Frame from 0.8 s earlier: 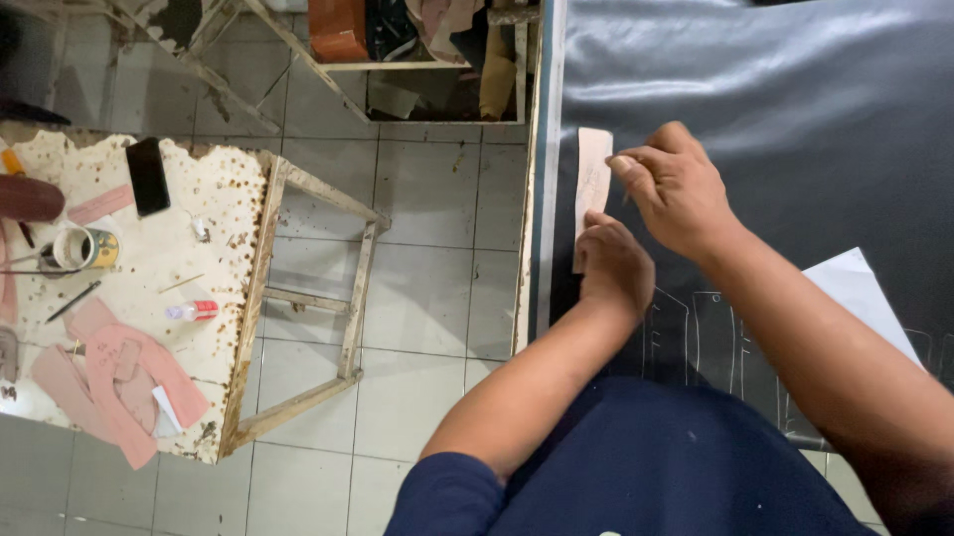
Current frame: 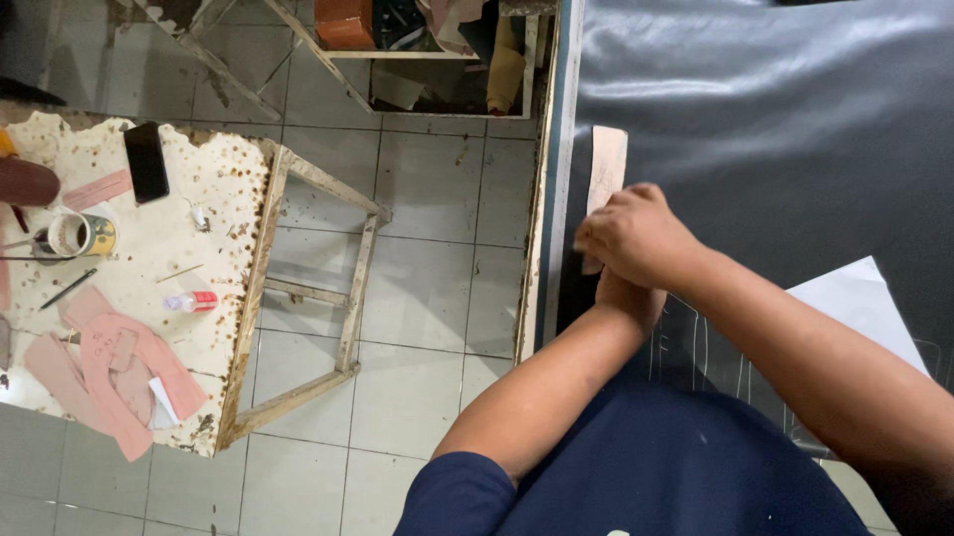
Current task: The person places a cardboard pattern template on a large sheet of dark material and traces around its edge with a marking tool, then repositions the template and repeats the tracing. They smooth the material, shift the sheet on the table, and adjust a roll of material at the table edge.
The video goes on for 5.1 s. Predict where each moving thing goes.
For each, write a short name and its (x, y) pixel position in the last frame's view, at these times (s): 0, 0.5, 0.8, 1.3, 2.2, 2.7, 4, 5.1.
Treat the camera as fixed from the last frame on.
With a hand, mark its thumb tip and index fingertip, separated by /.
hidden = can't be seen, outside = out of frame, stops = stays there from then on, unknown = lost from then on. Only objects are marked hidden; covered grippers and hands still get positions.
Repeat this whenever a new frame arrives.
pale pink cardboard pattern template: (604, 198) (606, 186) (607, 187) (605, 200) (603, 201) (603, 202) (579, 186) (638, 207)
thin marking pen: (581, 244) (596, 125) (600, 120) (636, 130) (602, 275) (613, 232) (696, 240) (670, 227)
left hand: (654, 271)/(647, 239) (618, 214)/(601, 194) (613, 209)/(597, 183) (587, 227)/(603, 203) (589, 255)/(606, 199) (591, 254)/(602, 199) (573, 239)/(546, 206) (614, 251)/(624, 207)
right hand: (582, 240)/(583, 236) (597, 119)/(600, 121) (601, 115)/(603, 116) (640, 129)/(639, 126) (607, 281)/(602, 272) (619, 244)/(619, 237) (698, 238)/(680, 232) (649, 237)/(660, 223)

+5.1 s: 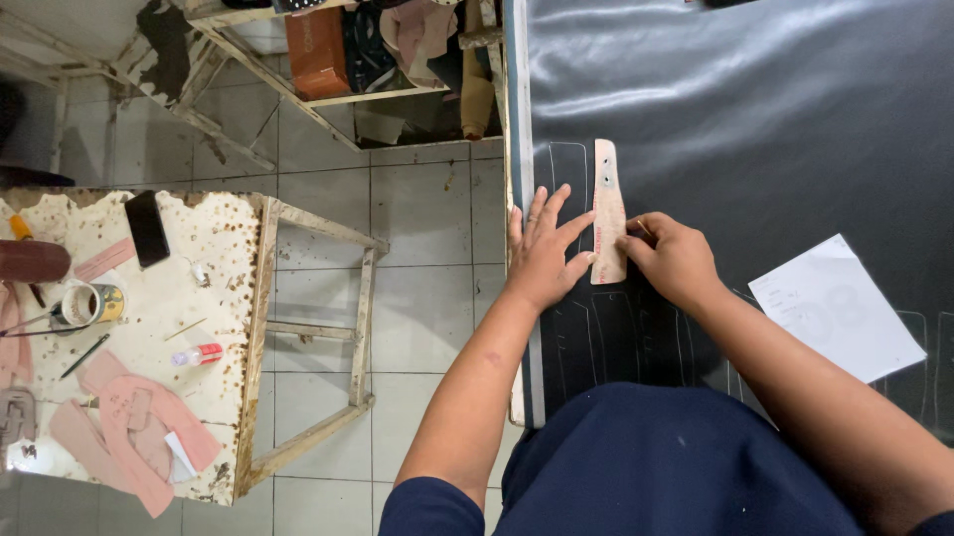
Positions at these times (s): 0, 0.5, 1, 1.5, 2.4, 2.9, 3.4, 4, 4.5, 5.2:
thin marking pen: (642, 228) (641, 233) (642, 237) (640, 237) (639, 237) (641, 235) (589, 263) (595, 196) (604, 139) (637, 263)
left hand: (591, 258)/(593, 215) (592, 261)/(595, 220) (593, 264)/(594, 227) (593, 264)/(594, 227) (593, 265)/(595, 228) (590, 259)/(603, 244) (656, 301)/(647, 277) (648, 249)/(621, 219) (623, 245)/(618, 226) (605, 268)/(610, 227)
right hand: (623, 240)/(633, 225) (628, 257)/(626, 220) (626, 259)/(626, 222) (625, 258)/(625, 222) (626, 260)/(626, 222) (626, 251)/(628, 221) (588, 260)/(590, 251) (604, 203)/(598, 198) (604, 133)/(608, 135) (643, 264)/(642, 259)

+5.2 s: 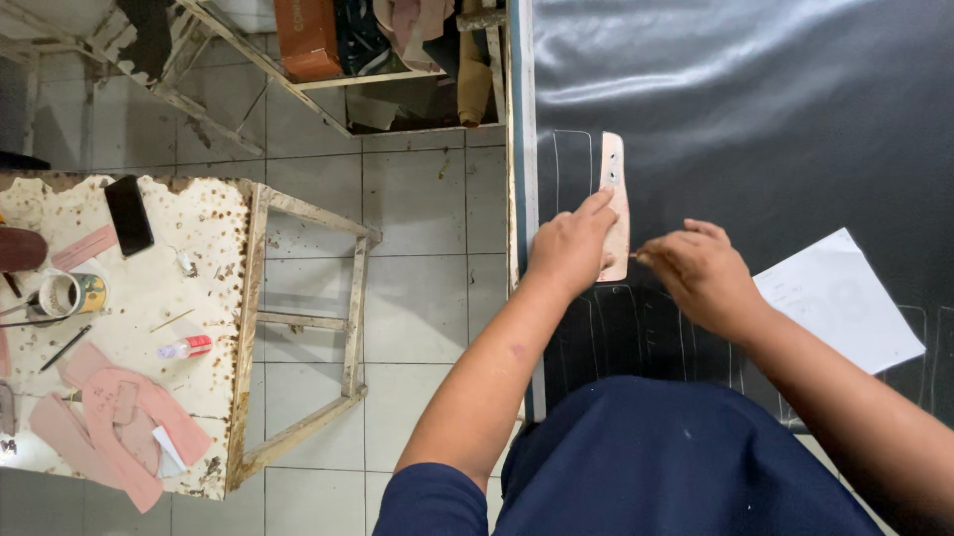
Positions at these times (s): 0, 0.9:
thin marking pen: (639, 256) (607, 280)
left hand: (607, 261)/(612, 219) (603, 234)/(613, 224)
right hand: (647, 257)/(645, 252) (612, 290)/(608, 280)

